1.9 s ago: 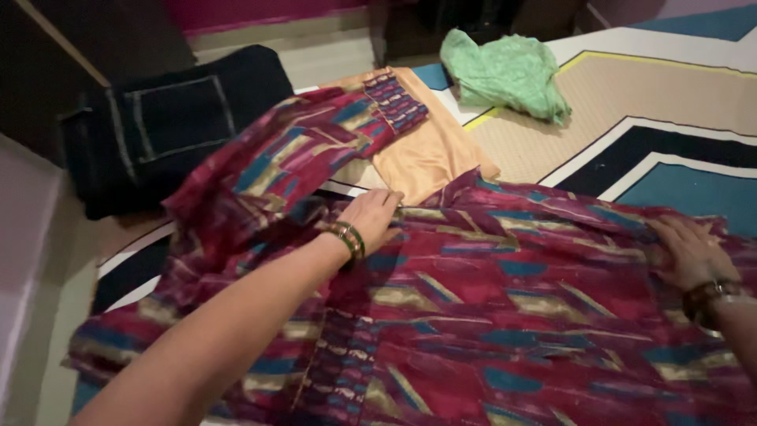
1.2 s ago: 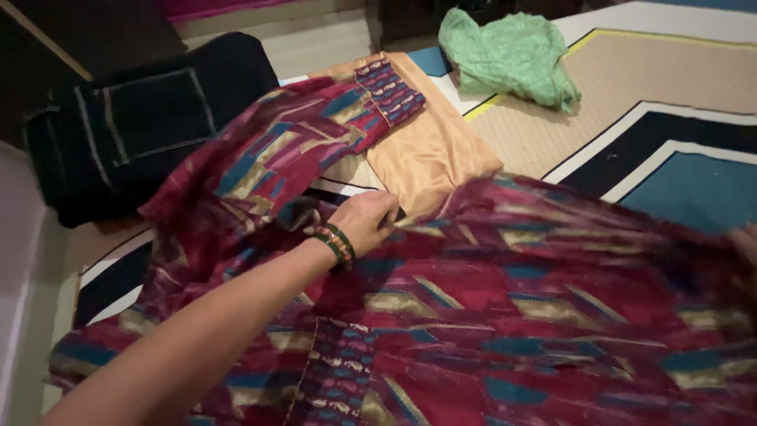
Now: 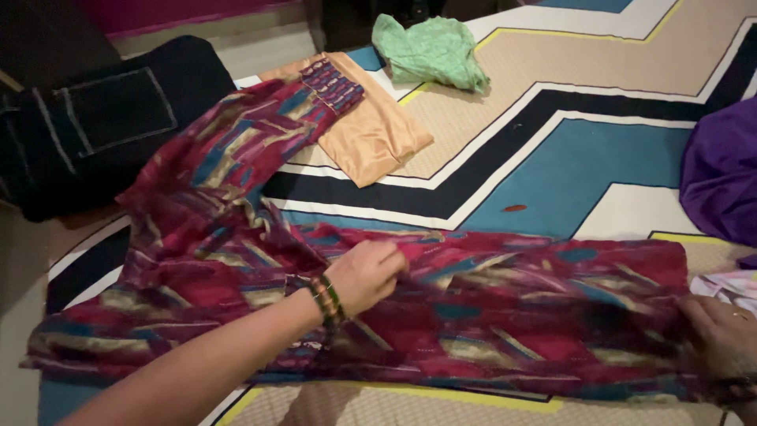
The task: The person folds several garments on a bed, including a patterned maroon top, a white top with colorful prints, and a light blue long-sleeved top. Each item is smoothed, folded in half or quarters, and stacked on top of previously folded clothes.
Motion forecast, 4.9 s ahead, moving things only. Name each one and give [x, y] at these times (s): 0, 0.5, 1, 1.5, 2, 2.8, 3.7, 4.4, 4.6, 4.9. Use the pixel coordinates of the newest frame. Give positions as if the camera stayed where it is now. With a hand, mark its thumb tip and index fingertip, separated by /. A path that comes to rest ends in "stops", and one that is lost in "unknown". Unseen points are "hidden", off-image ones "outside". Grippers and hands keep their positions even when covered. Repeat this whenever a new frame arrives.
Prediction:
patterned maroon top: [337, 284] [355, 287] [362, 299] [347, 292] [317, 264] [284, 269] [340, 280] [352, 277] [348, 272] [352, 276]
left hand: [390, 282]/[394, 271] [426, 290]/[418, 277] [452, 299]/[430, 242] [438, 293]/[422, 243] [205, 178]/[191, 148] [121, 192]/[134, 183] [118, 223]/[112, 232] [162, 220]/[170, 211] [148, 208]/[153, 209] [142, 204]/[144, 197]
right hand: [677, 332]/[679, 302] [648, 314]/[651, 285] [601, 271]/[629, 251] [587, 261]/[607, 240] [369, 179]/[368, 191] [194, 373]/[177, 373] [409, 293]/[403, 257] [396, 237]/[400, 225] [399, 228]/[407, 223] [391, 228]/[396, 224]

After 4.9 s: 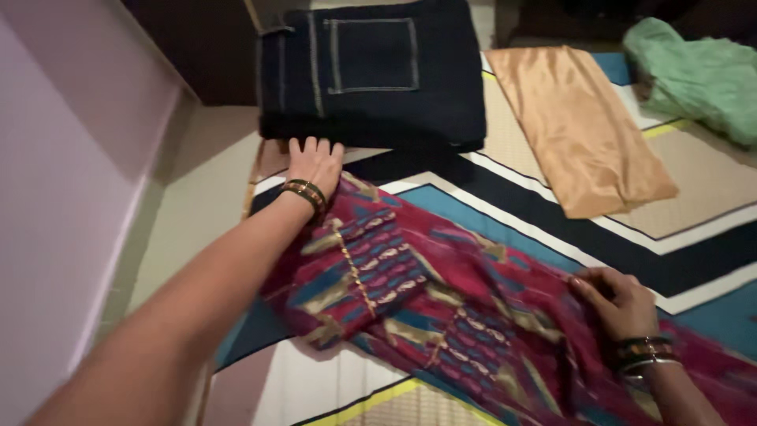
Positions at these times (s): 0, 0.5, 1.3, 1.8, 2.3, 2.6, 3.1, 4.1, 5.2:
patterned maroon top: [520, 319] [532, 347] [533, 358] [533, 361] [529, 363] [526, 362] [535, 370] [522, 364] [525, 364]
left hand: [333, 156]/[336, 149] [430, 301]/[439, 293] [556, 339]/[555, 331] [553, 333]/[549, 328] [553, 343]/[543, 328] [548, 332]/[544, 325] [531, 338]/[537, 335] [393, 231]/[380, 195] [584, 346]/[596, 298]
right hand: [578, 282]/[581, 277] [628, 372]/[645, 334] [648, 384]/[671, 352] [640, 374]/[627, 375] [644, 374]/[636, 365] [636, 386]/[639, 362] [638, 418]/[627, 399] outside outside

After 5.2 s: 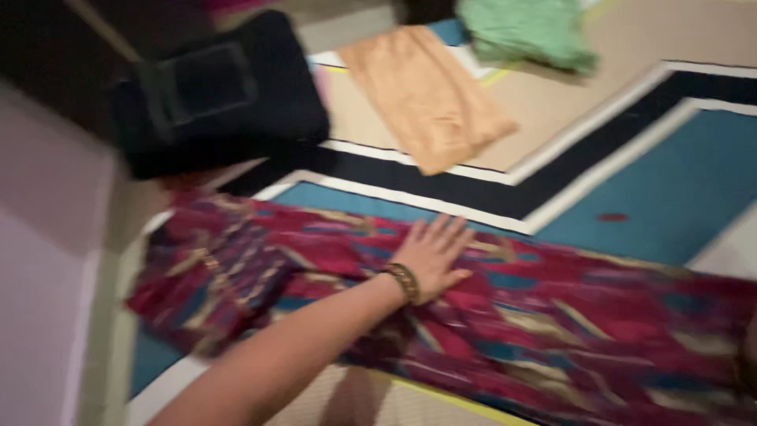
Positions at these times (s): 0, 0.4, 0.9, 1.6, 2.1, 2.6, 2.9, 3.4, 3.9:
patterned maroon top: [438, 308] [391, 290] [314, 258] [396, 259] [382, 256] [379, 264] [409, 284] [434, 298] [444, 300]
left hand: [466, 273]/[468, 229] [323, 268]/[313, 229] [147, 230]/[147, 208] [220, 215]/[210, 200] [212, 202]/[218, 182] [184, 190]/[183, 186] [271, 236]/[258, 204] [438, 285]/[432, 239] [526, 356]/[540, 298]
right hand: [684, 292]/[712, 291] [504, 264]/[504, 249] [247, 242]/[267, 223] [447, 254]/[452, 252] [347, 239]/[355, 204] [340, 241]/[348, 205] [360, 243]/[379, 205] [668, 306]/[713, 288] outside

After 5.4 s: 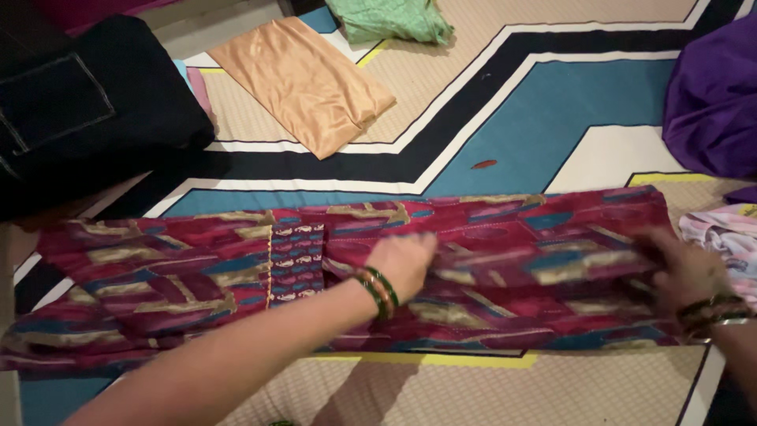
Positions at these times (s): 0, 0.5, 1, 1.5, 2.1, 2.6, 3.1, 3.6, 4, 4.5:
patterned maroon top: [355, 278] [359, 280] [358, 288] [360, 282] [359, 294] [368, 288] [369, 291] [291, 289] [305, 286] [254, 271]
left hand: [417, 262]/[424, 248] [419, 262]/[427, 247] [410, 281]/[415, 268] [440, 267]/[430, 235] [454, 313]/[445, 251] [421, 325]/[401, 261] [401, 334]/[377, 276] [341, 250]/[361, 246] [314, 254]/[320, 240] [89, 262]/[102, 249]
right hand: [645, 272]/[635, 237] [676, 275]/[655, 243] [670, 288]/[652, 266] [647, 248]/[652, 227] [643, 251]/[665, 243] [637, 261]/[632, 258] [590, 243]/[585, 226] [366, 285]/[376, 249] [472, 256]/[473, 243] [390, 233]/[418, 230]

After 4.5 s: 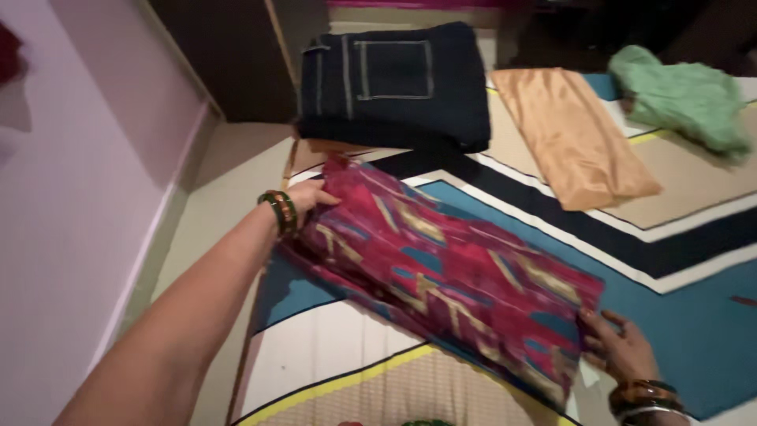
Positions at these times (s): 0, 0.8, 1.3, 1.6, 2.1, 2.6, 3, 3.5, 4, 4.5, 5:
patterned maroon top: [444, 272] [522, 313] [515, 322] [510, 322] [507, 316] [524, 311] [431, 270] [436, 275] [485, 248] [498, 294] [488, 277]
left hand: [342, 198]/[348, 191] [409, 294]/[405, 249] [447, 272]/[445, 233] [482, 293]/[468, 249] [396, 244]/[390, 214] [401, 214]/[416, 221] [372, 212]/[400, 231] [378, 260]/[361, 238] [416, 212]/[443, 262] [400, 212]/[431, 238] [463, 276]/[436, 244]
right hand: [583, 310]/[602, 321] [676, 379]/[732, 354] [529, 317]/[559, 290] [529, 318]/[558, 286] [652, 359]/[699, 346] [660, 336]/[667, 312] [384, 271]/[393, 224] [462, 275]/[503, 246] [510, 286]/[520, 241] [539, 361]/[508, 338] [513, 289]/[542, 255]

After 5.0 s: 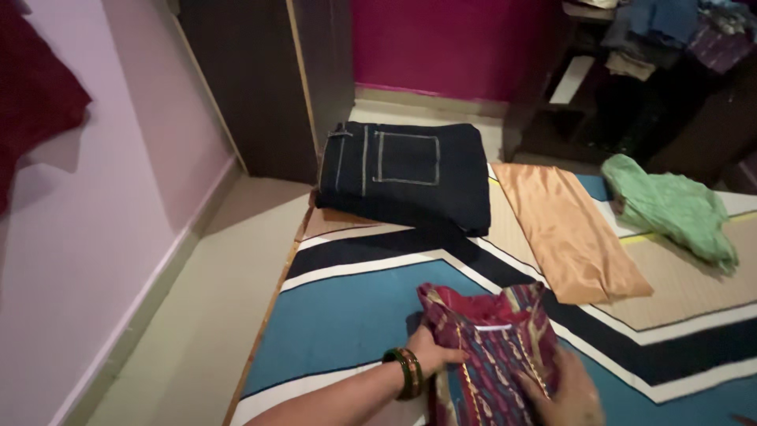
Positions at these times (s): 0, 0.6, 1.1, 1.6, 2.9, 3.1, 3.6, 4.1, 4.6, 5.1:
patterned maroon top: [491, 361] [514, 368] [552, 403] [563, 405] [411, 151] stops
left hand: [467, 360]/[440, 321] [462, 343]/[454, 319] [450, 371]/[454, 371] [505, 376]/[497, 367] [448, 312]/[460, 277] [498, 415]/[524, 376] outside/[599, 422] outside/[563, 425] [452, 343]/[449, 336] [419, 335]/[407, 325]
right hand: [517, 379]/[547, 345] [547, 410]/[559, 399] outside/[621, 420] outside [500, 330]/[522, 299] outside/[602, 395] outside outside outside outside/[587, 396]

